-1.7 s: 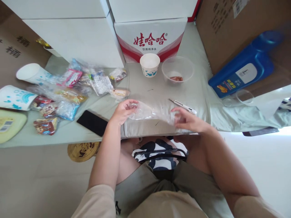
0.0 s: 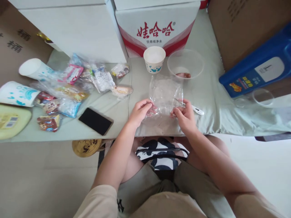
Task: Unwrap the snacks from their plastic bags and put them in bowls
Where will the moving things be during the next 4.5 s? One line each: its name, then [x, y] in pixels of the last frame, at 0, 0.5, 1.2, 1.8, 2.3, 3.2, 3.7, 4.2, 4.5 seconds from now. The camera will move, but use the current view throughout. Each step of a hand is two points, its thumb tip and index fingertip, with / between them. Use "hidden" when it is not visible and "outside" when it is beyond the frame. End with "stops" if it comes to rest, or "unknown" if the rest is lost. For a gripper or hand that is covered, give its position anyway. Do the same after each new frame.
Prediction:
clear plastic bag: [165, 100] [160, 102] [157, 112] [157, 112] [158, 110] [158, 116] stops
black smartphone: [96, 121] [96, 121] [96, 121] [96, 121] [96, 121] [108, 120] [108, 118] [106, 115] [107, 112]
left hand: [154, 104]/[153, 105] [149, 101]/[149, 97] [148, 109]/[147, 111] [149, 106]/[145, 104] [145, 106]/[144, 103] [113, 110]/[102, 99] [111, 114]/[103, 104] [111, 117]/[101, 112] [115, 117]/[104, 104]
right hand: [173, 108]/[177, 102] [172, 106]/[170, 105] [168, 109]/[170, 109] [164, 111]/[162, 111] [164, 111]/[164, 111] [164, 114]/[167, 118] [164, 114]/[167, 117] [163, 113]/[167, 118] [162, 113]/[166, 118]

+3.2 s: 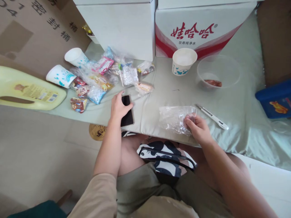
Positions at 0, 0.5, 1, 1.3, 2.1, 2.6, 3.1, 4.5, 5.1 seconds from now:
clear plastic bag: [176, 119] [177, 119] [175, 118] [175, 118] [174, 117] [176, 122] [173, 118] [189, 115] [190, 56]
black smartphone: [126, 111] [127, 110] [124, 107] [127, 104] [123, 101] [121, 105] stops
left hand: [132, 103]/[124, 91] [129, 107]/[124, 96] [129, 110]/[121, 103] [133, 111]/[125, 96] [132, 106]/[124, 90] [168, 121]/[170, 109] [166, 112]/[166, 109] [185, 118]/[186, 117] [174, 108]/[174, 110]
right hand: [183, 118]/[186, 123] [184, 118]/[185, 122] [182, 117]/[185, 122] [181, 117]/[184, 123] [181, 116]/[184, 122] [183, 117]/[184, 119] [178, 118]/[180, 119] [181, 118]/[185, 117] [190, 64]/[190, 62]

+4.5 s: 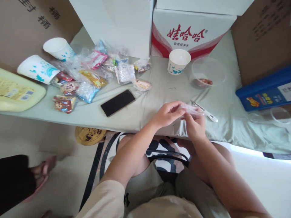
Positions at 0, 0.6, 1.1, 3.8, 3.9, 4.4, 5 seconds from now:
clear plastic bag: [190, 110] [188, 56] hidden hidden hidden hidden hidden
white paper bowl with blue pattern: [37, 69] [37, 69] [37, 69] [48, 72] [83, 42] [216, 43] [235, 35]
clear plastic bag: [142, 65] [142, 65] [142, 65] [142, 65] [142, 65] [142, 65] [158, 64]
small brown and yellow snack packets: [142, 67] [142, 67] [142, 67] [142, 67] [142, 67] [142, 67] [158, 64]
left hand: [189, 111]/[188, 112] [176, 103]/[176, 105] [173, 101]/[172, 104] [163, 115]/[161, 115] [166, 114]/[162, 119] [181, 117]/[177, 121] [170, 105]/[169, 111]
right hand: [182, 113]/[185, 112] [187, 63]/[188, 62] [173, 69]/[174, 70] [52, 80]/[53, 85] [74, 65]/[77, 68] [166, 62]/[163, 50] [155, 72]/[154, 65]

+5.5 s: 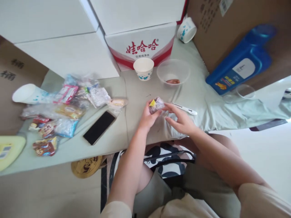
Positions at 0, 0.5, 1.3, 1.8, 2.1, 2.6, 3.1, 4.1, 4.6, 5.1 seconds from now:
clear plastic bag: [156, 105] [158, 98] [146, 93] [162, 106] [158, 108] [162, 102] [156, 109] [153, 112] [155, 105] [164, 105]
small brown and yellow snack packets: [156, 105] [157, 98] [145, 94] [161, 108] [161, 110] [170, 105] [167, 111] [165, 111] [168, 109] [175, 102]
white utility knife: [185, 109] [189, 99] [179, 106] [189, 103] stops
left hand: [164, 109]/[155, 101] [163, 102]/[150, 92] [154, 97]/[141, 94] [157, 102]/[154, 103] [147, 102]/[144, 103] [156, 101]/[150, 101] [145, 99]/[143, 102] [159, 116]/[155, 117] [157, 117]/[155, 112] [158, 106]/[156, 111]
right hand: [165, 116]/[162, 103] [188, 100]/[184, 102] [179, 106]/[175, 105] [172, 112]/[168, 102] [177, 106]/[172, 105] [177, 108]/[173, 100] [173, 114]/[169, 114] [177, 115]/[170, 113] [173, 113]/[169, 107] [182, 95]/[172, 97]

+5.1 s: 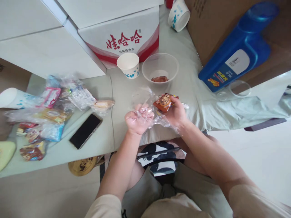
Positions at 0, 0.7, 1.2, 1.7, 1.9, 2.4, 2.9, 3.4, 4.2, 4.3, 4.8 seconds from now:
clear plastic bag: [146, 109] [124, 102] [144, 107] [138, 105] [143, 109] [137, 113] [136, 107] [139, 117] [142, 116] stops
small brown and yellow snack packets: [164, 103] [165, 60] [160, 73] stops
left hand: [139, 110]/[139, 114] [126, 104]/[125, 111] [139, 125]/[136, 122] [132, 119]/[136, 114] [139, 123]/[138, 120] [117, 117]/[116, 102] [103, 119]/[98, 104] [131, 128]/[135, 121] [123, 130]/[117, 128] [123, 129]/[118, 126] [121, 125]/[114, 124]
right hand: [168, 96]/[158, 97] [155, 63]/[162, 63] [154, 113]/[157, 96] [158, 113]/[151, 103] [158, 115]/[154, 116] [155, 127]/[154, 128] [162, 123]/[157, 122] [158, 129]/[154, 130] [158, 112]/[162, 113] [158, 114]/[161, 114] [164, 107]/[167, 114]

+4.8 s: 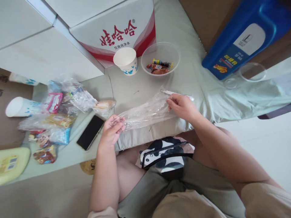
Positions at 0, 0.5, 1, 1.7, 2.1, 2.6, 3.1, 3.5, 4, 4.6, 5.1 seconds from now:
clear plastic bag: [145, 113] [148, 118] [151, 119] [133, 105] [154, 105] [154, 118] [155, 111] [154, 113] [157, 114] [157, 121] [157, 121]
left hand: [124, 123]/[117, 123] [128, 127]/[123, 130] [135, 127]/[135, 120] [131, 120]/[121, 115] [156, 120]/[145, 111] [156, 113]/[149, 100] [152, 112]/[145, 98] [148, 108]/[140, 101] [151, 110]/[150, 109] [149, 109]/[149, 112] [149, 108]/[148, 110]
right hand: [167, 101]/[170, 108] [168, 104]/[169, 99] [168, 107]/[162, 97] [174, 87]/[168, 87] [159, 100]/[168, 79] [160, 114]/[152, 111] [160, 110]/[157, 104] [161, 108]/[159, 102] [165, 107]/[163, 108] [162, 111]/[162, 111] [162, 109]/[165, 112]

